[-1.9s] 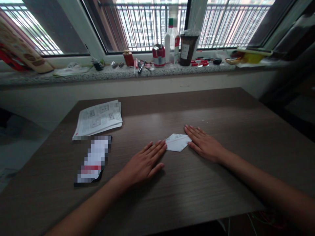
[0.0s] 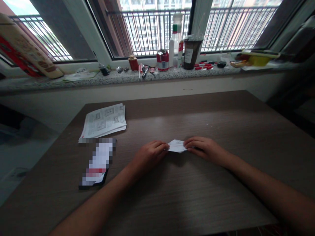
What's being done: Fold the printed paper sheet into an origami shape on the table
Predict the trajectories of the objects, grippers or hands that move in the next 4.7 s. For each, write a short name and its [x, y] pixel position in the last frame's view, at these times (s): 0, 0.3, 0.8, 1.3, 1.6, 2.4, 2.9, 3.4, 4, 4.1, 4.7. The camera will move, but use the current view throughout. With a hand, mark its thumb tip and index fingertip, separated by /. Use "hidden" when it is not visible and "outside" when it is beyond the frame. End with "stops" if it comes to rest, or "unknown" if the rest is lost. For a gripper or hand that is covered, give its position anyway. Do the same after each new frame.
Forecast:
left hand: [167, 152]/[170, 149] [165, 148]/[167, 147] [162, 144]/[167, 135] [172, 160]/[178, 150] [172, 158]/[176, 147] [169, 154]/[168, 153] [168, 156]/[172, 147] [166, 155]/[173, 146] [168, 157]/[178, 155] [168, 157]/[178, 155] [174, 167]/[176, 156]
right hand: [190, 152]/[184, 150] [189, 154]/[185, 149] [189, 146]/[184, 139] [188, 146]/[182, 141] [188, 149]/[182, 146] [184, 155]/[180, 152] [183, 152]/[175, 141] [185, 149]/[182, 150] [187, 160]/[183, 157] [188, 164]/[183, 158] [187, 157]/[184, 157]

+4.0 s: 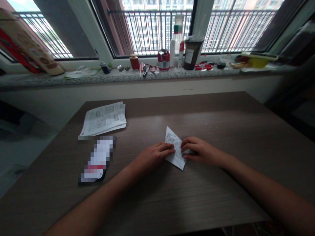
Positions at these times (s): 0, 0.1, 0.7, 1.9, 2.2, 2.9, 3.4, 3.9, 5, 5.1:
folded printed origami paper: [176, 149] [177, 149] [176, 149] [175, 150] [175, 150] [175, 144] [174, 141] [173, 141] [174, 145] [175, 145]
left hand: [167, 155]/[177, 153] [167, 155]/[177, 153] [173, 164]/[175, 154] [168, 150]/[171, 150] [168, 148]/[170, 149] [166, 144]/[169, 142] [167, 135]/[164, 136] [163, 133]/[168, 126] [169, 142]/[167, 138] [170, 141]/[168, 137]
right hand: [185, 158]/[182, 155] [187, 162]/[182, 156] [186, 155]/[183, 155] [181, 149]/[177, 147] [181, 146]/[177, 145] [178, 143]/[177, 140] [176, 142]/[176, 136] [176, 144]/[180, 140] [177, 142]/[177, 138] [177, 142]/[176, 137]

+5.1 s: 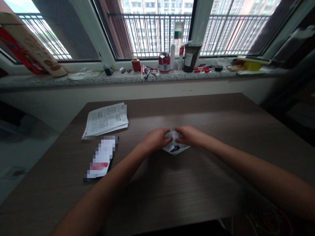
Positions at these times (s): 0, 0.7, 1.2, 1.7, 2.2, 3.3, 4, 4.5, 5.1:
folded printed origami paper: [175, 144] [174, 146] [174, 147] [174, 147] [173, 149] [179, 153] [178, 154] [176, 163] [176, 157]
left hand: [171, 140]/[169, 136] [171, 139]/[172, 136] [171, 140]/[172, 137] [169, 142]/[170, 140] [171, 145]/[172, 141] [175, 146]/[175, 145] [173, 148]/[172, 149] [175, 149]/[173, 152] [172, 144]/[172, 147]
right hand: [177, 141]/[177, 136] [178, 141]/[176, 139] [179, 141]/[175, 140] [178, 141]/[175, 139] [178, 146]/[179, 142] [177, 143]/[178, 144] [179, 146]/[181, 148] [178, 149]/[179, 151] [184, 141]/[185, 143]

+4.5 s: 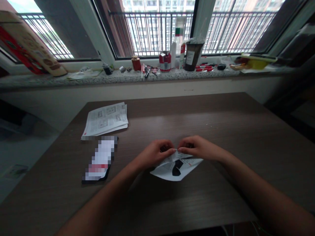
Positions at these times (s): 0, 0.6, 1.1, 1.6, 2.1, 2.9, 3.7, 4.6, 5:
folded printed origami paper: [176, 165] [176, 159] [176, 161] [172, 159] [176, 167] [185, 146] [182, 160] [179, 157] [180, 158]
left hand: [176, 151]/[174, 154] [173, 146]/[173, 148] [176, 146]/[174, 150] [173, 146]/[171, 150] [178, 151]/[175, 154] [174, 148]/[175, 138] [170, 143]/[173, 143] [165, 137]/[166, 135] [165, 137]/[167, 138]
right hand: [179, 151]/[180, 153] [185, 143]/[186, 144] [184, 144]/[184, 148] [187, 143]/[184, 148] [183, 152]/[183, 154] [191, 138]/[191, 142] [182, 152]/[181, 153] stops

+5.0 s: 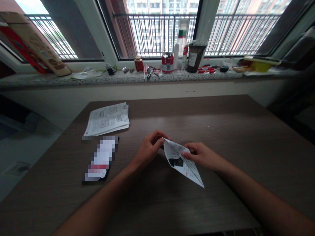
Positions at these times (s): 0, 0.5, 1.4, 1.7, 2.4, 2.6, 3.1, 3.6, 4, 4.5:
folded printed origami paper: [181, 161] [182, 161] [187, 164] [188, 166] [189, 170] [188, 168] [189, 160] [189, 158] [189, 164] [186, 163]
left hand: [166, 139]/[168, 140] [169, 139]/[169, 140] [175, 151]/[175, 153] [176, 152]/[174, 155] [179, 156]/[178, 159] [177, 154]/[177, 156] [170, 147]/[168, 151] [169, 146]/[166, 152] [172, 148]/[172, 151] [173, 152]/[172, 154]
right hand: [181, 155]/[181, 157] [181, 155]/[180, 156] [184, 157]/[184, 159] [184, 158]/[185, 160] [182, 157]/[185, 163] [184, 154]/[186, 161] [187, 148]/[188, 156] [188, 147]/[189, 154] [186, 151]/[188, 158] [183, 153]/[182, 155]

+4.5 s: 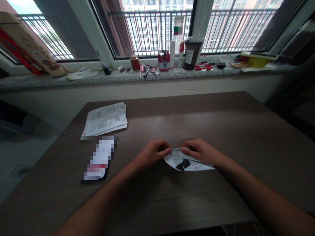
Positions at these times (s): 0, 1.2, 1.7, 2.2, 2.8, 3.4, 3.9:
folded printed origami paper: [185, 161] [176, 149] [178, 148] [179, 143] [181, 146] [180, 153] [178, 154]
left hand: [171, 150]/[171, 152] [168, 151]/[175, 147] [171, 150]/[178, 149] [177, 156]/[180, 146] [181, 163]/[181, 156] [173, 147]/[175, 139] [169, 147]/[171, 147]
right hand: [182, 151]/[181, 153] [188, 146]/[187, 146] [189, 142]/[186, 139] [187, 139]/[184, 137] [187, 143]/[183, 141] [185, 145]/[180, 144] [184, 147]/[179, 146]

